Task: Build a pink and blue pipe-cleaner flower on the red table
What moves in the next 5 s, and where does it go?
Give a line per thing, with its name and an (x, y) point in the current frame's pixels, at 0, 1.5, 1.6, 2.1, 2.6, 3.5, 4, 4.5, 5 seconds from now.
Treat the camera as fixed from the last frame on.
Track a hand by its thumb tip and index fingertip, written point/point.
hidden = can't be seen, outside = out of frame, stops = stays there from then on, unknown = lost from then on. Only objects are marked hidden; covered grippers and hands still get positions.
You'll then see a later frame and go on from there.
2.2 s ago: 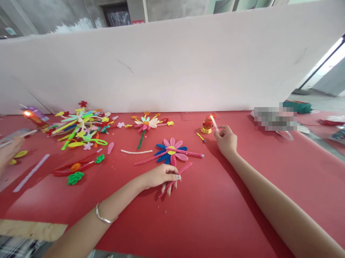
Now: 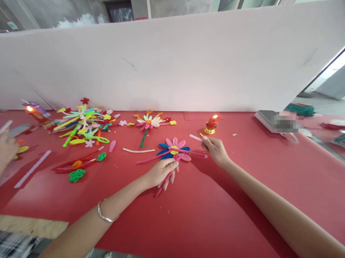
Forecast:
translucent glue stick: (198, 138) (183, 158) (183, 158) (184, 158) (184, 158) (184, 160) (184, 160) (189, 153) (186, 148)
pink pipe cleaner: (167, 178) (164, 178) (164, 178) (165, 178) (164, 179) (164, 179) (164, 179) (164, 173) (160, 159)
left hand: (179, 162)/(177, 171) (174, 161)/(175, 170) (174, 161)/(175, 170) (175, 161)/(174, 171) (176, 162)/(174, 171) (177, 164)/(176, 172) (177, 165)/(174, 174) (172, 155)/(173, 162) (167, 157)/(171, 156)
right hand: (204, 136)/(203, 147) (185, 158)/(183, 163) (185, 158)/(184, 163) (185, 158)/(186, 163) (186, 159)/(188, 164) (189, 160)/(192, 167) (189, 159)/(192, 166) (193, 150)/(195, 153) (192, 149)/(195, 153)

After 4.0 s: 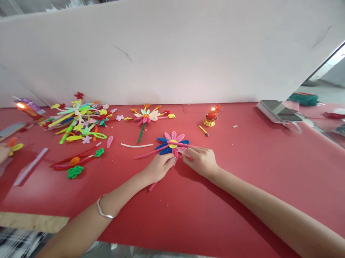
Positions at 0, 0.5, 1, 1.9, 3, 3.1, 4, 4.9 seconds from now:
translucent glue stick: (182, 153) (187, 146) (185, 142) (185, 144) (182, 149) (182, 149) (182, 149) (181, 146)
pink pipe cleaner: (162, 173) (162, 167) (158, 154) (160, 154) hidden hidden hidden hidden
left hand: (175, 159)/(173, 168) (170, 149)/(172, 156) (165, 151)/(169, 150) (162, 156)/(168, 147) (163, 155)/(169, 145) stops
right hand: (187, 152)/(191, 159) (191, 143)/(193, 147) (190, 142)/(193, 147) (187, 145)/(189, 149) (183, 149)/(186, 153) (183, 149)/(186, 153) (182, 149)/(186, 153) (185, 147)/(185, 149)

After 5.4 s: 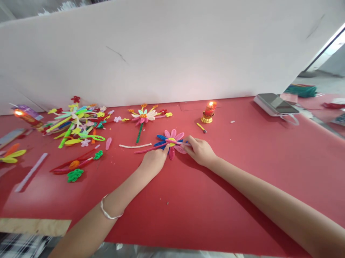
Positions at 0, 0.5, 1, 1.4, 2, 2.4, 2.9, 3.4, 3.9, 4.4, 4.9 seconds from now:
translucent glue stick: (182, 144) (182, 144) (182, 144) (182, 144) (182, 145) (182, 144) (182, 145) (182, 144) (184, 140) (218, 115) (219, 112)
left hand: (163, 154)/(168, 143) (163, 154)/(168, 144) (163, 154)/(168, 143) (162, 154)/(168, 144) (163, 154)/(168, 144) (164, 154)/(169, 144) (169, 152)/(174, 146) (165, 146)/(172, 135) (166, 151)/(173, 154) (164, 151)/(167, 145) (164, 152)/(169, 144)
right hand: (184, 145)/(185, 145) (186, 144)/(183, 143) (185, 145)/(183, 143) (184, 146)/(183, 144) (185, 146)/(183, 144) (184, 146)/(184, 146) (184, 146)/(186, 146) (185, 146)/(184, 147) (188, 141)/(185, 143) (218, 121)/(218, 120) (221, 117)/(219, 115)

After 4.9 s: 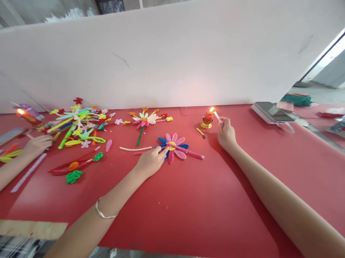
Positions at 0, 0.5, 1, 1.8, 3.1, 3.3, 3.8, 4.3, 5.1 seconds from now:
pink pipe cleaner: hidden hidden hidden (154, 159) (159, 170) stops
left hand: (164, 155)/(168, 148) (162, 156)/(168, 148) (163, 155)/(168, 147) (164, 149)/(166, 151) (172, 157)/(170, 159) stops

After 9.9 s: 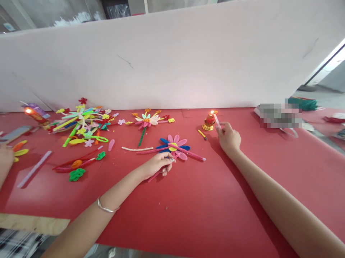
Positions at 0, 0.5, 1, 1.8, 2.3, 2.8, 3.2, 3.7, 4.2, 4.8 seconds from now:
translucent glue stick: (217, 122) (217, 122) (217, 122) (217, 122) (217, 122) (217, 121) (214, 123) (181, 149) stops
left hand: (176, 161)/(172, 162) (175, 161)/(172, 161) (176, 161)/(172, 161) (176, 160)/(172, 162) (176, 161)/(171, 162) (176, 161)/(172, 162) (174, 160)/(171, 161) (173, 153)/(170, 156) (172, 154)/(176, 156) (173, 154)/(174, 157)
right hand: (217, 127)/(218, 126) (217, 127)/(219, 126) (217, 127)/(219, 126) (217, 127)/(218, 126) (216, 128)/(218, 125) (218, 126)/(219, 125) (218, 128)/(214, 129) (186, 150)/(182, 152) (186, 150)/(184, 154) (185, 151)/(184, 155)

